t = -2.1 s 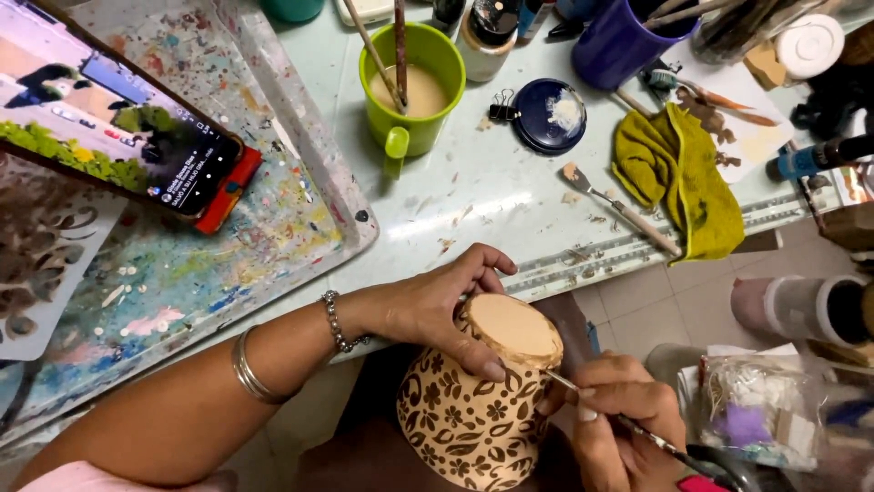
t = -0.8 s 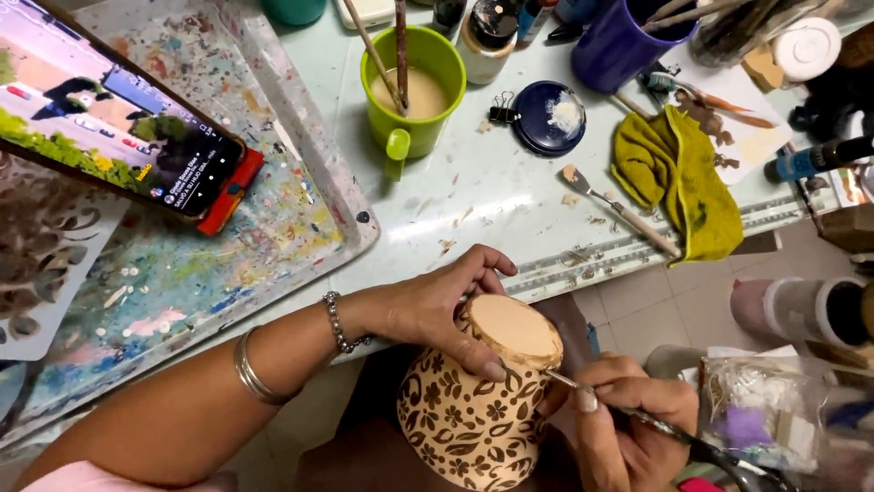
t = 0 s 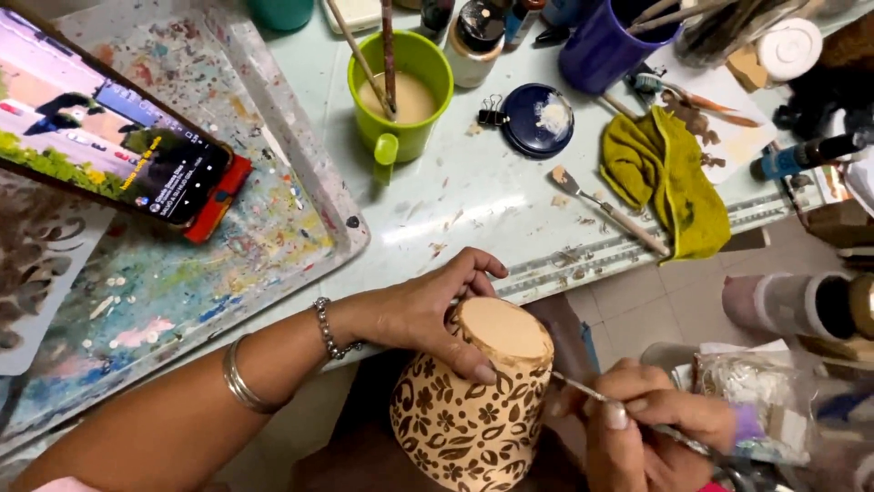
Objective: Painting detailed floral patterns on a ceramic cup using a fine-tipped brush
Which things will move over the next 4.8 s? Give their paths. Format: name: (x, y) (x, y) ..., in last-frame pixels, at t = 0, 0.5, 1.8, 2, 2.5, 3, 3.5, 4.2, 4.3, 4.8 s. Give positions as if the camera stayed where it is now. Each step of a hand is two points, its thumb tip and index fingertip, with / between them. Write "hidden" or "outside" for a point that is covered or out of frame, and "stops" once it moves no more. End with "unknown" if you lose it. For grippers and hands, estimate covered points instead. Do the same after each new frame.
thin dark fine-tipped paintbrush: (661, 429) (677, 230) (650, 439) (642, 437) (634, 433) (635, 432) (635, 426) (653, 429) stops
right hand: (612, 401)/(638, 424) (606, 197)/(613, 204) (601, 423)/(628, 438) (576, 413)/(600, 424) (575, 408)/(599, 417) (569, 408)/(598, 416) (573, 404)/(594, 407) (592, 401)/(620, 413) (595, 404)/(618, 408) (597, 406)/(628, 422)

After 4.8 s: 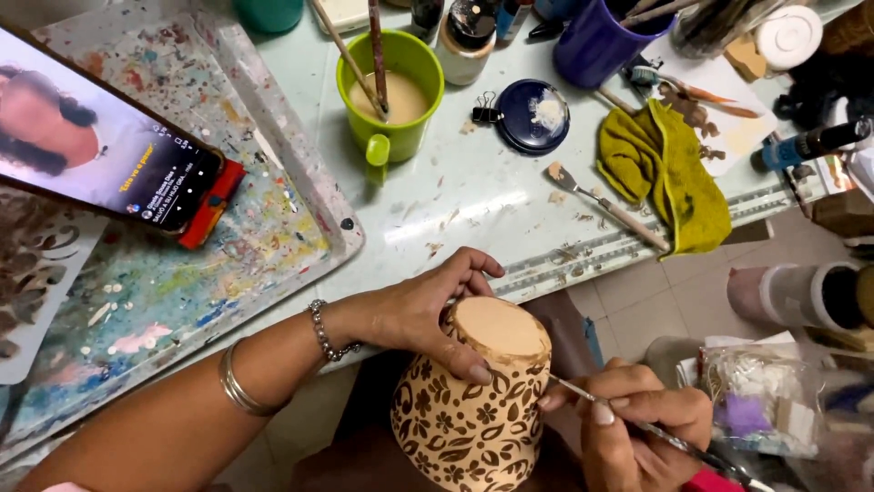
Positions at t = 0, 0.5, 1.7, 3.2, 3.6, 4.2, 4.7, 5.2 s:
beige ceramic cup with brown floral pattern: (472, 398) (472, 400) (470, 400) (471, 397) (472, 397) (536, 347) (564, 330) (670, 228)
thin dark fine-tipped paintbrush: (657, 430) (646, 427) (631, 433) (641, 434) (643, 434) (693, 414) (672, 424) (728, 418)
left hand: (477, 375)/(499, 274) (476, 378)/(498, 279) (475, 379)/(499, 276) (476, 378)/(498, 276) (475, 372)/(498, 277) (472, 323)/(480, 220) (467, 339)/(473, 200) (538, 338)/(558, 319)
right hand: (596, 404)/(627, 420) (585, 402)/(610, 403) (577, 407)/(598, 421) (582, 404)/(603, 418) (585, 404)/(605, 415) (676, 377)/(674, 358) (618, 413)/(658, 413) (696, 339)/(721, 345)

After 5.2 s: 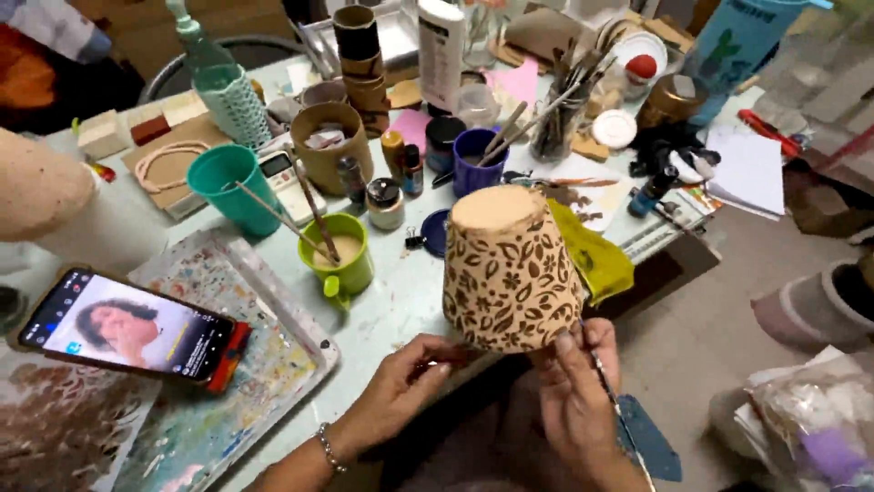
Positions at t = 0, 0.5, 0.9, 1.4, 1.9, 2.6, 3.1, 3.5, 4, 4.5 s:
beige ceramic cup with brown floral pattern: (511, 272) (493, 280) (476, 317) (495, 366) (514, 396) (539, 446) (548, 428) (549, 431) (521, 408) (517, 411)
thin dark fine-tipped paintbrush: (609, 394) (594, 421) (660, 419) (690, 410) (717, 403) (628, 436) (638, 435) (631, 446) (677, 430) (622, 437)
left hand: (447, 367)/(467, 354) (500, 359)/(495, 324) (444, 374)/(441, 318) (455, 401)/(460, 375) (468, 411)/(476, 391) (450, 418)/(470, 410) outside/(460, 356) outside/(494, 390) (509, 479)/(428, 361) outside/(430, 369)
right hand: (563, 341)/(588, 341) (532, 360)/(563, 359) (640, 404)/(643, 400) (708, 420)/(676, 384) (732, 419)/(703, 411) outside/(590, 350) outside/(618, 372) outside/(602, 385) outside/(653, 353) outside/(602, 348)

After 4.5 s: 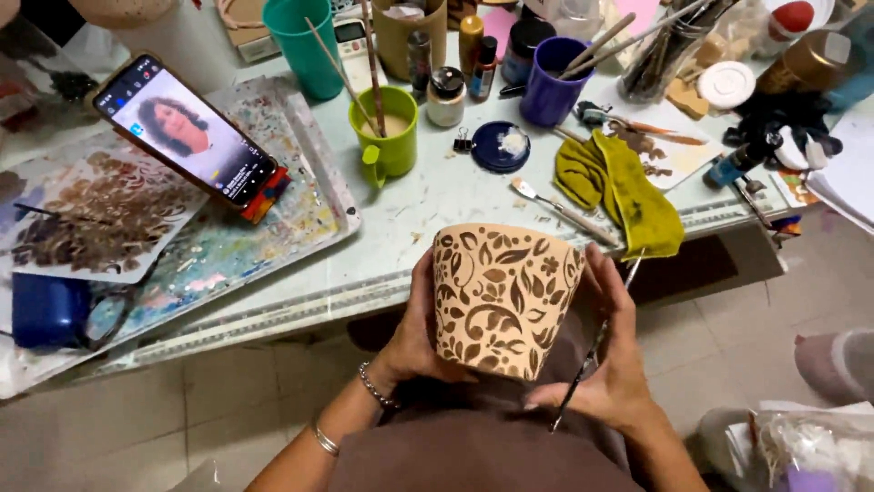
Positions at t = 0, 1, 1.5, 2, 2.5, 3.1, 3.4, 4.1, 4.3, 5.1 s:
beige ceramic cup with brown floral pattern: (503, 301) (504, 296) (501, 277) (499, 283) (504, 305) (508, 339) (501, 375) (477, 351) (476, 351) (471, 340)
thin dark fine-tipped paintbrush: (595, 346) (569, 342) (677, 331) (695, 356) (709, 362) (649, 351) (638, 267) (577, 199) (575, 201) (529, 357)
left hand: (472, 379)/(433, 247) (497, 368)/(466, 235) (480, 345)/(435, 232) (482, 348)/(433, 240) (487, 373)/(434, 250) (486, 401)/(445, 274) (479, 442)/(444, 308) (461, 405)/(425, 298) (457, 407)/(425, 301) (461, 396)/(421, 299)
right hand: (531, 410)/(608, 261) (512, 358)/(556, 280) (599, 348)/(678, 261) (682, 338)/(686, 268) (704, 337)/(672, 280) (638, 297)/(593, 263) (597, 232)/(595, 222) (532, 182)/(536, 186) (530, 184)/(534, 189) (499, 350)/(515, 344)

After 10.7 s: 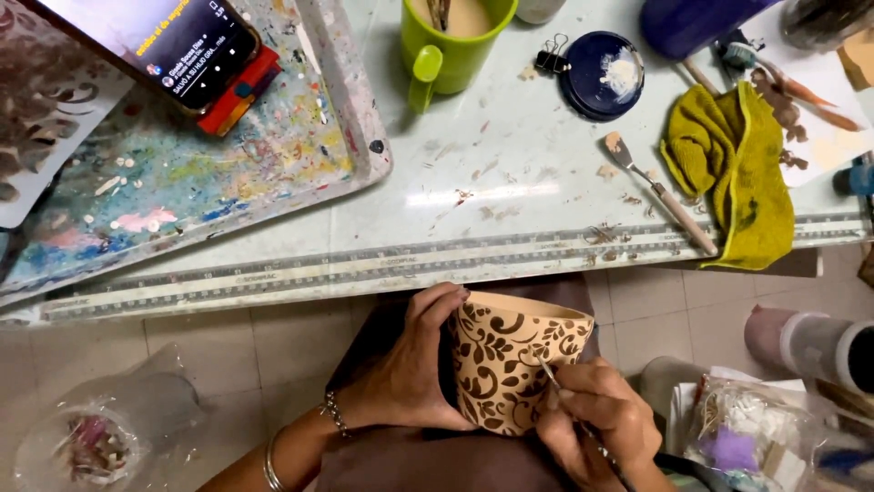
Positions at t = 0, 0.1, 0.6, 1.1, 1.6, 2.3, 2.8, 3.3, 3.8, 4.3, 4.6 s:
thin dark fine-tipped paintbrush: (586, 429) (586, 429) (586, 429) (593, 429) (590, 428) (589, 429) (598, 433) (736, 407) (730, 249) (716, 211) (715, 213)
right hand: (542, 398)/(570, 408) (540, 402)/(569, 408) (542, 396)/(566, 404) (555, 392)/(580, 414) (545, 394)/(574, 405) (546, 399)/(569, 408) (562, 404)/(591, 419) (685, 360)/(717, 364) (672, 190)/(677, 201) (663, 163)/(662, 171) (658, 165)/(660, 174)

